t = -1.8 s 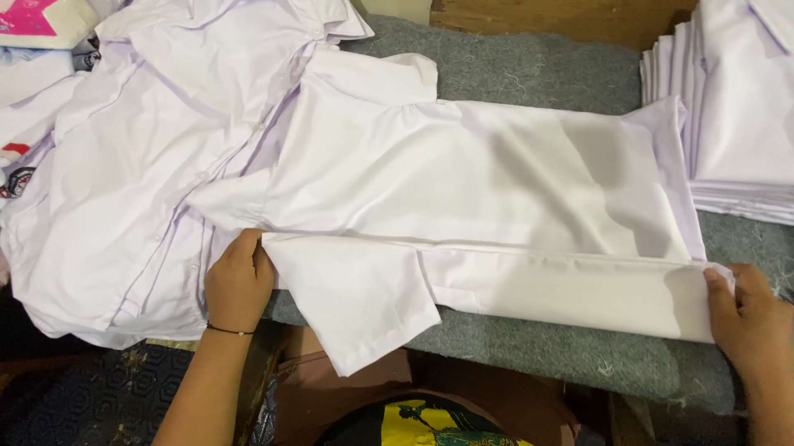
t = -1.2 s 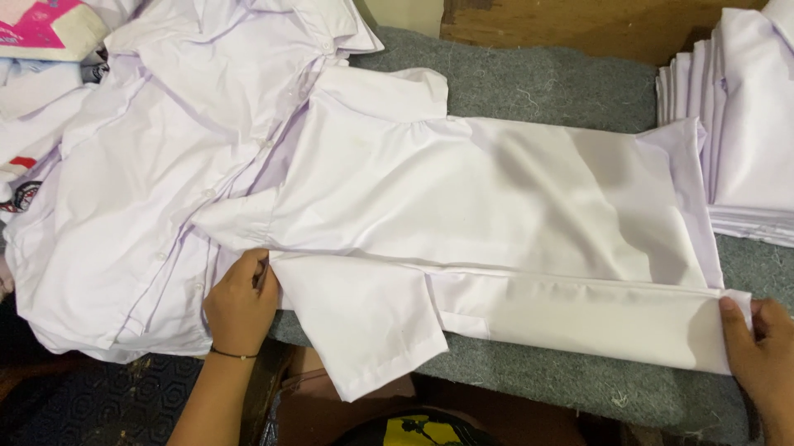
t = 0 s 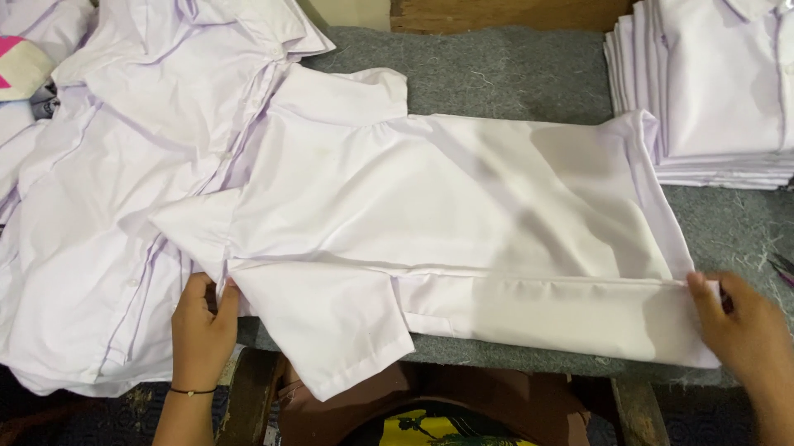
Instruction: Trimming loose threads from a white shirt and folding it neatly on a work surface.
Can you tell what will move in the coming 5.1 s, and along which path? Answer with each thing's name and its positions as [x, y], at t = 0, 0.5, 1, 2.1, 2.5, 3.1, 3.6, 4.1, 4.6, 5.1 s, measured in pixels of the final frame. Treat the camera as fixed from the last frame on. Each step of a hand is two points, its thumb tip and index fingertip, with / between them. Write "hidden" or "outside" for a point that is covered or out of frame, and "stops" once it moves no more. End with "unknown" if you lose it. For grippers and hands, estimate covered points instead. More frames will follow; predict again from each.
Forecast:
white short-sleeved shirt: [434, 223] [433, 222] [434, 227] [432, 230] [436, 232] [429, 239] [419, 245] [433, 236] [418, 242] [415, 235]
left hand: [233, 284]/[227, 293] [235, 278]/[211, 263] [235, 277]/[213, 271] [214, 308]/[216, 310] [222, 317]/[220, 323] [250, 327]/[259, 322] [246, 312]/[255, 271] [323, 318]/[328, 294] [359, 324]/[335, 253] [340, 324]/[327, 266]
right hand: [691, 280]/[712, 310] [665, 249]/[688, 269] [677, 250]/[694, 272] [699, 290]/[719, 315] [701, 285]/[716, 309] [516, 326]/[511, 297] [385, 254]/[389, 259] [385, 205]/[395, 197] [353, 181]/[364, 176] [358, 177]/[373, 175]

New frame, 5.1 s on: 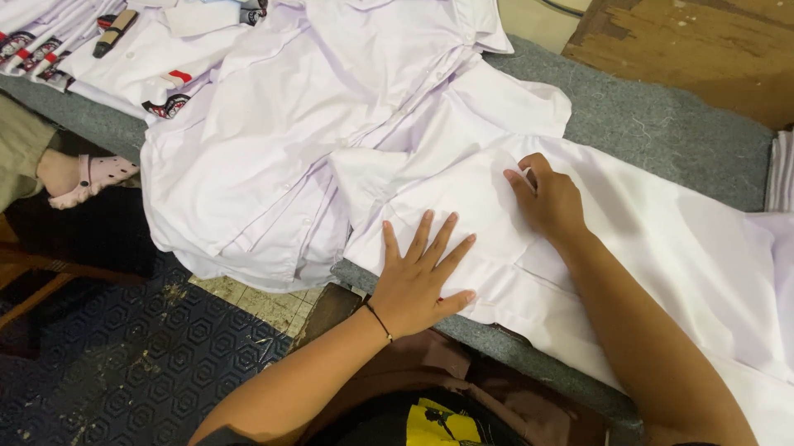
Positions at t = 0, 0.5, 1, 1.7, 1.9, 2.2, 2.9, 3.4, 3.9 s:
white short-sleeved shirt: [561, 242] [566, 242] [571, 242] [574, 247] [570, 246] [573, 249] [578, 251] [573, 246] [567, 246]
left hand: [472, 291]/[473, 237] [463, 247]/[473, 215] [432, 195]/[438, 186] [423, 229]/[445, 186] [420, 234]/[435, 183] [424, 239]/[439, 186] [450, 224]/[470, 188] [449, 222]/[468, 193] [520, 318]/[514, 268]
right hand: [514, 171]/[522, 175] [515, 199]/[519, 181] [462, 280]/[450, 273] [488, 296]/[461, 279] [509, 281]/[480, 270] [513, 238]/[502, 227] [499, 248]/[482, 222] [575, 353]/[554, 343] [530, 282]/[502, 259]

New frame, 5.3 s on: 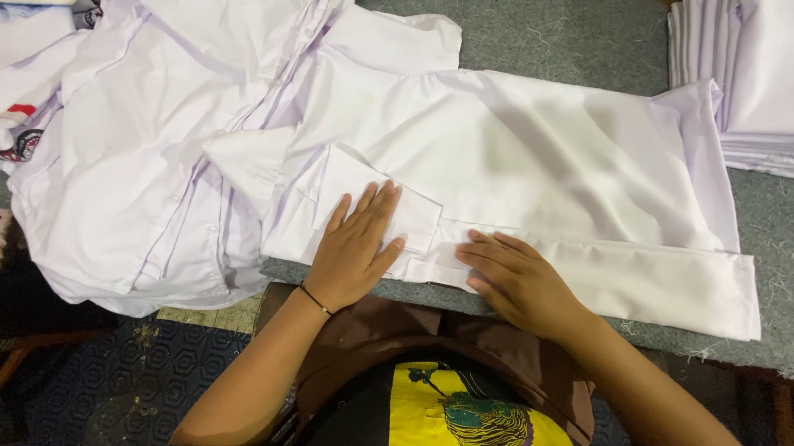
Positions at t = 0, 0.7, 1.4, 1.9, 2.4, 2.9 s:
white short-sleeved shirt: [465, 180] [474, 175] [477, 178] [476, 180] [466, 211] [461, 212]
left hand: [401, 242]/[399, 191] [456, 282]/[473, 259] [288, 236]/[281, 207] [285, 239]/[270, 238] [266, 265]/[238, 289] [318, 138]/[287, 97]
right hand: [467, 282]/[460, 256] [484, 279]/[478, 261] [650, 287]/[662, 238] [730, 281]/[757, 260] [720, 330]/[734, 299] [712, 163]/[739, 159]

